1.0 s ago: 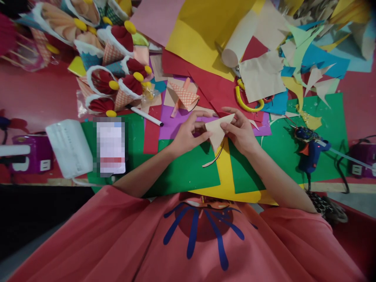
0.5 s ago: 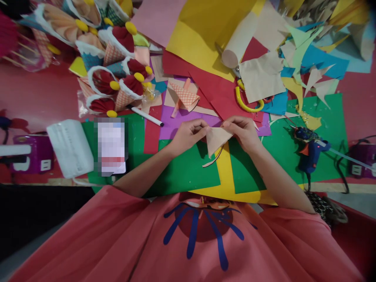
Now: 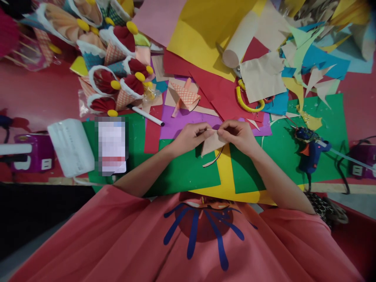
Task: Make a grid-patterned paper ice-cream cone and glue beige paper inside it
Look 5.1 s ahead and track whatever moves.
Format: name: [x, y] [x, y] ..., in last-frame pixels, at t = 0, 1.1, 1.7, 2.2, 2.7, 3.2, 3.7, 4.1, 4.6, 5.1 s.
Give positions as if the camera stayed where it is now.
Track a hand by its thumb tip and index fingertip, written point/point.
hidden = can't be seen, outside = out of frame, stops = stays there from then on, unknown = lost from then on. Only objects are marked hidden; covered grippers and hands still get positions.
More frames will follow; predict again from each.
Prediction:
beige folded paper piece: [213, 142] [214, 125] [222, 122] [223, 123] [220, 128] [221, 129] [221, 129] [221, 129] [225, 129] [225, 128]
left hand: [216, 131]/[209, 137] [209, 118]/[205, 125] [216, 125]/[214, 133] [216, 127]/[210, 125] [217, 129]/[209, 127] [213, 125]/[209, 127] [213, 127]/[209, 128] [214, 127]/[209, 128] [217, 129]/[212, 131] [217, 128]/[209, 128]
right hand: [216, 130]/[219, 134] [221, 126]/[218, 117] [215, 129]/[217, 123] [215, 129]/[222, 126] [212, 130]/[222, 130] [213, 129]/[224, 131] [213, 130]/[224, 131] [213, 129]/[225, 131] [212, 131]/[219, 129] [215, 129]/[218, 126]

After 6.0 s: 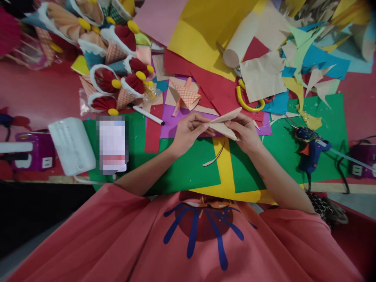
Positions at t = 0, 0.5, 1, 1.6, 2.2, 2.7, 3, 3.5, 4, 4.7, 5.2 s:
beige folded paper piece: [223, 124] [222, 128] [220, 129] [221, 131] [221, 130] [219, 134] [220, 136] [219, 137] [219, 138] [220, 130] [219, 129]
left hand: [212, 124]/[207, 123] [211, 123]/[208, 121] [210, 121]/[206, 121] [211, 121]/[207, 122] [214, 127]/[214, 125] [212, 128]/[213, 127] [212, 127]/[207, 128] [212, 124]/[208, 127] [212, 125]/[208, 132] [216, 129]/[212, 137] [218, 131]/[209, 131]
right hand: [223, 123]/[224, 120] [224, 123]/[219, 121] [226, 126]/[216, 127] [227, 126]/[220, 130] [216, 130]/[218, 126] [215, 132]/[218, 128] [215, 133]/[219, 131] [216, 132]/[220, 131] [214, 133]/[218, 131] [213, 134]/[217, 130] [213, 132]/[221, 133]

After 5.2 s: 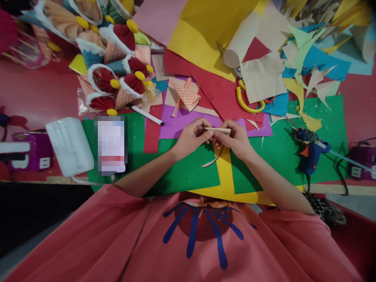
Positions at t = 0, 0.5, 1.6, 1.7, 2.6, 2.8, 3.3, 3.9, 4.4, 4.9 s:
left hand: [218, 132]/[209, 132] [215, 127]/[209, 128] [212, 124]/[206, 129] [212, 123]/[206, 130] [214, 124]/[208, 128] [216, 128]/[207, 129] [216, 128]/[209, 128] [213, 128]/[205, 128] [211, 127]/[207, 126] [210, 126]/[206, 124]
right hand: [213, 133]/[220, 134] [214, 131]/[220, 132] [212, 132]/[219, 133] [212, 132]/[219, 133] [214, 130]/[220, 132] [213, 130]/[219, 133] [214, 130]/[218, 131] [215, 131]/[213, 126] stops

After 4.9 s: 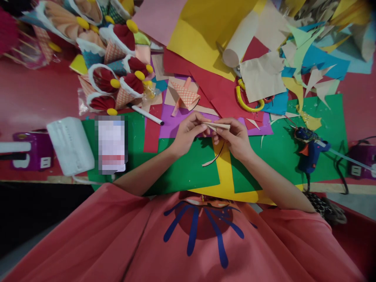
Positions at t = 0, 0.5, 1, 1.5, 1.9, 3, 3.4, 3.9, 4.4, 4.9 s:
left hand: [210, 125]/[206, 123] [207, 124]/[203, 124] [212, 124]/[206, 123] [210, 120]/[204, 122] [208, 121]/[202, 121] [213, 124]/[205, 133] [217, 130]/[207, 138] [215, 126]/[211, 136] [214, 129]/[208, 133] [204, 118]/[202, 126]
right hand: [216, 130]/[214, 124] [215, 132]/[212, 127] [218, 129]/[215, 123] [218, 130]/[214, 123] [218, 130]/[214, 129] [215, 129]/[215, 126] [214, 133]/[214, 128] [216, 130]/[218, 126] [216, 130]/[219, 127] [221, 123]/[217, 117]

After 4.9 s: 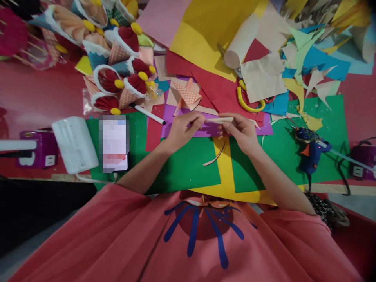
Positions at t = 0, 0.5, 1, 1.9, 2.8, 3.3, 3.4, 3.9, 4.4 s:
beige folded paper piece: [220, 120] [226, 115] [239, 105] [222, 129] hidden hidden hidden [207, 132] hidden
orange grid-patterned paper cone: [190, 96] [193, 99] [205, 111] [206, 128] [210, 126] [210, 127] [210, 127] [206, 134] [208, 141]
left hand: [205, 117]/[203, 126] [187, 108]/[189, 87] [197, 115]/[199, 104] [209, 130]/[202, 118] [198, 130]/[205, 121] [196, 129]/[204, 121] [196, 128]/[203, 121] [213, 139]/[207, 129] [213, 146]/[210, 139]
right hand: [222, 123]/[218, 117] [230, 117]/[232, 107] [241, 111]/[242, 106] [231, 135]/[225, 136] [221, 139]/[210, 132] [219, 139]/[208, 135] [218, 139]/[207, 135] [222, 151]/[213, 134] [218, 143]/[211, 141]

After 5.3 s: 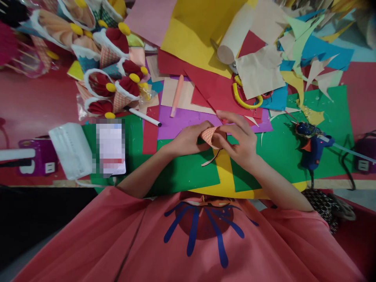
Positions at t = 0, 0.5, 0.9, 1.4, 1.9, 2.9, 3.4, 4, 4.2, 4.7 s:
beige folded paper piece: hidden [210, 132] [215, 129] [208, 125] [205, 122] [209, 124] [206, 123] hidden hidden hidden
orange grid-patterned paper cone: [210, 137] [210, 132] [210, 130] [205, 128] stops
left hand: [211, 144]/[212, 133] [211, 138]/[205, 126] [209, 138]/[210, 126] [215, 133]/[212, 121] [219, 129]/[213, 121] [217, 131]/[215, 121] [215, 130]/[214, 119] [213, 130]/[213, 122] stops
right hand: [218, 134]/[213, 134] [219, 132]/[217, 127] [217, 129]/[215, 125] [212, 128]/[211, 126] [213, 119]/[208, 122] [209, 114]/[208, 121] [206, 120]/[207, 125] [208, 121]/[204, 124] [208, 121]/[205, 123] [209, 121]/[204, 129]

